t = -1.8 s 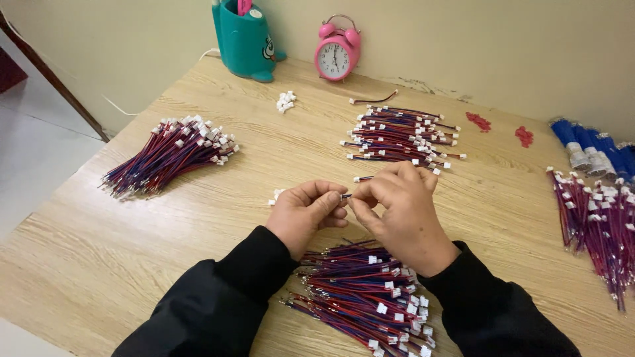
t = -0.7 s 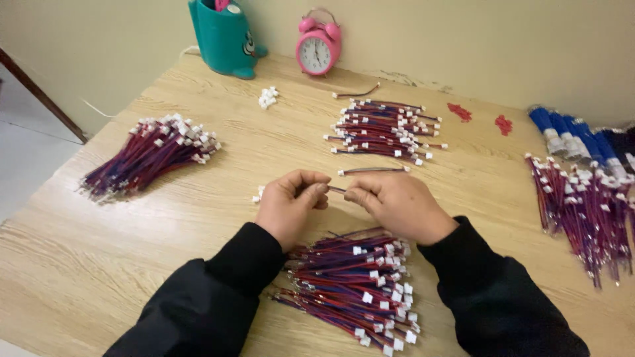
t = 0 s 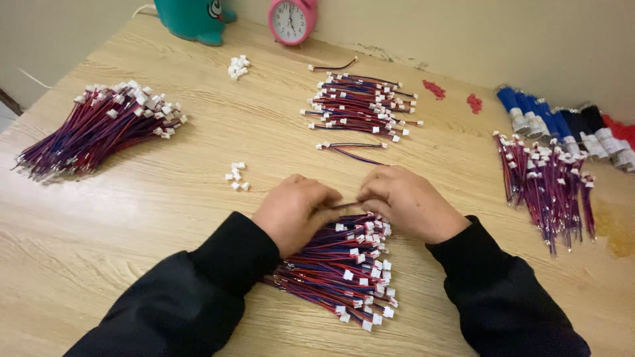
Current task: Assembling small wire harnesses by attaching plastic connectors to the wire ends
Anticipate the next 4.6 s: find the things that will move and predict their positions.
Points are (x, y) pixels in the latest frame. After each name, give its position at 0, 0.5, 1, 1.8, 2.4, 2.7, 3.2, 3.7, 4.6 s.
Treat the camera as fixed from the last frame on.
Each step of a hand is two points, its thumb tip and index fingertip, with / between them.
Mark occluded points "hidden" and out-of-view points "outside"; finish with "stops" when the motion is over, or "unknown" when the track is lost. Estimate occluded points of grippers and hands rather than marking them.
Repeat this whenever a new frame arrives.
red and blue wire pair: (348, 204) (360, 190) (356, 187) (314, 172) (312, 170) (316, 165) (314, 168) (314, 165) (299, 184)
left hand: (339, 214)/(340, 200) (355, 206)/(349, 162) (352, 191)/(356, 190) (302, 169)/(307, 166) (299, 168)/(302, 169) (302, 166)/(305, 168) (304, 167)/(305, 165) (301, 162)/(305, 164) (291, 177)/(293, 175)
right hand: (360, 206)/(361, 202) (382, 187)/(371, 182) (363, 184)/(357, 173) (320, 174)/(321, 181) (320, 171)/(318, 175) (323, 165)/(319, 171) (325, 172)/(320, 173) (321, 162)/(317, 166) (303, 183)/(302, 187)

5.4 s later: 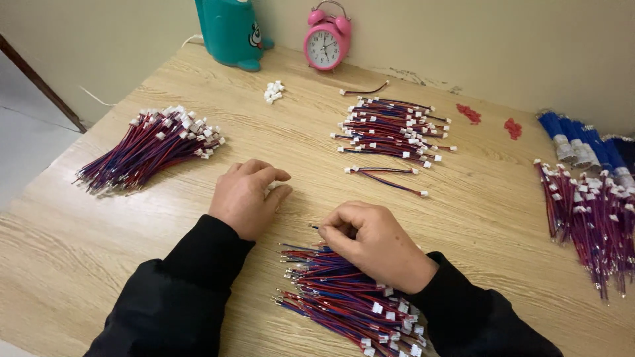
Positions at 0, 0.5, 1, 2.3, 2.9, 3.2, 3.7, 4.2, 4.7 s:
red and blue wire pair: (321, 229) (370, 225) (400, 222) (403, 218) (387, 226) (385, 226) (358, 210) (345, 211) (350, 201)
wire harness with white connectors: (391, 183) (396, 183) (399, 164) (419, 168) (419, 168) (388, 167) (366, 163) stops
wire harness with white connectors: (383, 170) (387, 169) (393, 161) (385, 166) stops
left hand: (285, 189)/(285, 179) (355, 167)/(363, 161) (350, 159)/(353, 160) (301, 159)/(305, 150) (337, 174)/(334, 169) (345, 167)/(342, 162) (272, 178)/(274, 175) (293, 205)/(288, 197) (330, 182)/(337, 180)
right hand: (325, 232)/(324, 237) (371, 227)/(373, 237) (402, 225)/(402, 234) (406, 221)/(401, 221) (390, 229)/(389, 230) (387, 229)/(386, 232) (359, 209)/(363, 220) (349, 208)/(345, 209) (353, 202)/(352, 203)

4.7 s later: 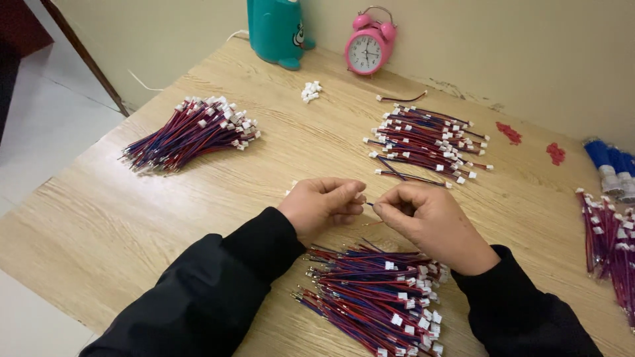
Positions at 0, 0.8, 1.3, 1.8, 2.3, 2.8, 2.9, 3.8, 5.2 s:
left hand: (356, 187)/(362, 186) (359, 199)/(365, 194) (360, 203)/(365, 195) (360, 201)/(364, 197) (366, 203)/(364, 203) (362, 202)/(362, 202) (362, 201)/(362, 200) (358, 194)/(364, 191) (368, 198)/(367, 200)

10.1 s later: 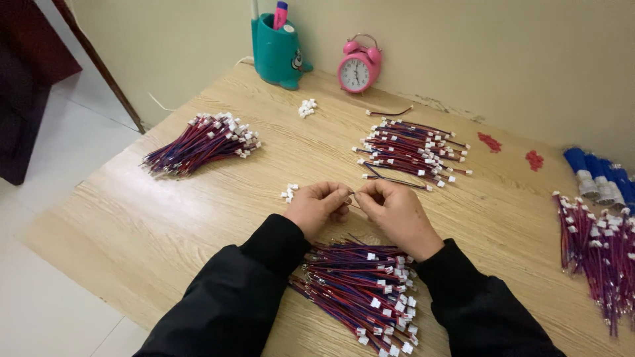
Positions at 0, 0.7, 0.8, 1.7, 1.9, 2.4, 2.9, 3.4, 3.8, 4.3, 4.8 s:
red and blue wire pair: (355, 196) (358, 204) stops
right hand: (358, 198)/(356, 197) (361, 205)/(358, 204) (362, 203)/(358, 203) (366, 206)/(365, 206) stops

